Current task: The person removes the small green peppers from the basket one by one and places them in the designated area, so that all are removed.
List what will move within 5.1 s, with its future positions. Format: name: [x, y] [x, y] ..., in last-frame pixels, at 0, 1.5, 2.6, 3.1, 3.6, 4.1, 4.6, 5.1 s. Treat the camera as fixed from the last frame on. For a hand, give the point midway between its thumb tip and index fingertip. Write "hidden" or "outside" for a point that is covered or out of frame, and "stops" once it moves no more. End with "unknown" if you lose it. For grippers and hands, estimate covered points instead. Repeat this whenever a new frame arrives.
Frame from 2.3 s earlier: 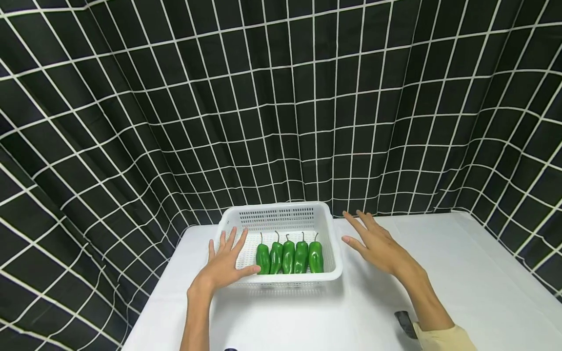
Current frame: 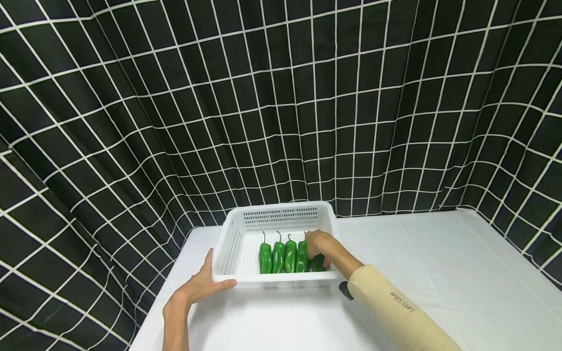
small green pepper: [317, 261] [315, 243] [363, 233] [361, 242] [360, 244] [358, 244] [357, 243] [361, 232]
right hand: [318, 255] [314, 231] [372, 224] [370, 236] [366, 239] [367, 240] [367, 238] [367, 234]

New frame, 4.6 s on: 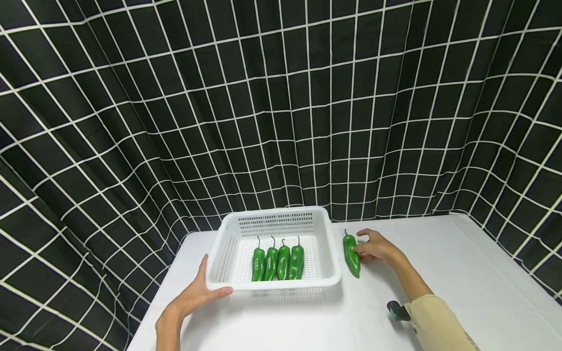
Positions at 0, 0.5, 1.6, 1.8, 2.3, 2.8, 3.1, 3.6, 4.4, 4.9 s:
small green pepper: [297, 262] [297, 262] [297, 262] [297, 262] [297, 262] [297, 262] [297, 262] [297, 260] [296, 255] [298, 235]
right hand: [362, 242] [362, 239] [302, 223] [296, 226] [296, 235] [294, 233] [294, 243] [298, 250] [295, 237] [301, 219]

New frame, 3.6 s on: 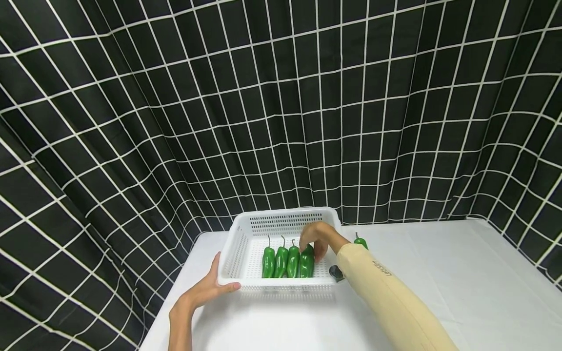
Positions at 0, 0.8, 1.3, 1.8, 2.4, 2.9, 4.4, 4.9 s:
small green pepper: [306, 261] [305, 257] [308, 236] [333, 227] [371, 233] [384, 243] [377, 258] [377, 259]
right hand: [307, 252] [304, 239] [311, 221] [338, 212] [375, 219] [387, 232] [384, 243] [381, 228]

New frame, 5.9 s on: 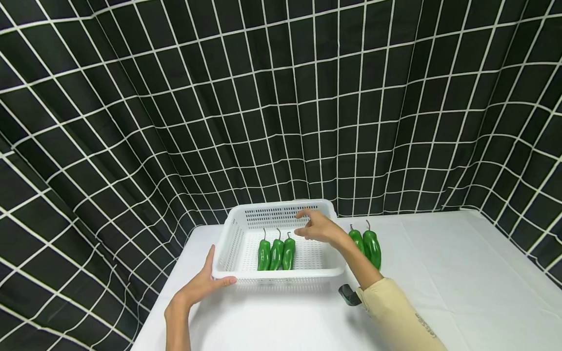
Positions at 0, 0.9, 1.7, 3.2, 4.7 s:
small green pepper: [289, 253] [288, 257] [292, 250] [367, 221] [385, 249]
right hand: [302, 225] [287, 248] [292, 244] [371, 213] [394, 237]

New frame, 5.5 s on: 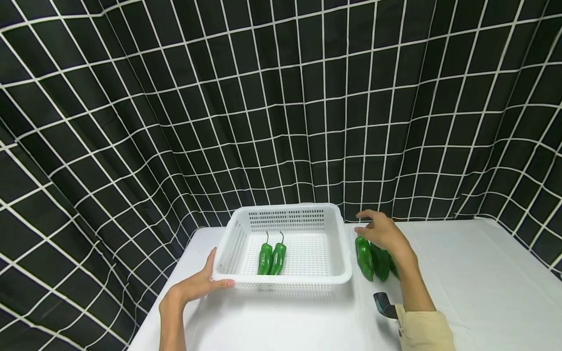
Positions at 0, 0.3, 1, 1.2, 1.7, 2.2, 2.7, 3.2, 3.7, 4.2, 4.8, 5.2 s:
small green pepper: [278, 258] [278, 258] [278, 258] [278, 258] [277, 262] [279, 260] [280, 255] [287, 248] [303, 238] [328, 229] [373, 225] [401, 233]
right hand: [362, 224] [332, 221] [282, 243] [278, 250] [277, 261] [277, 260] [279, 252] [287, 243] [303, 234] [328, 225] [376, 220] [406, 223]

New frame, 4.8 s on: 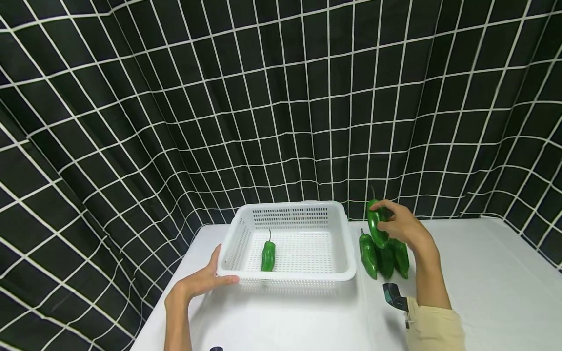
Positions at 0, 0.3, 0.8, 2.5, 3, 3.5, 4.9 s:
small green pepper: [378, 223] [405, 231] [422, 249] [417, 255] stops
right hand: [380, 218] [411, 221] [431, 240] [428, 256] unknown

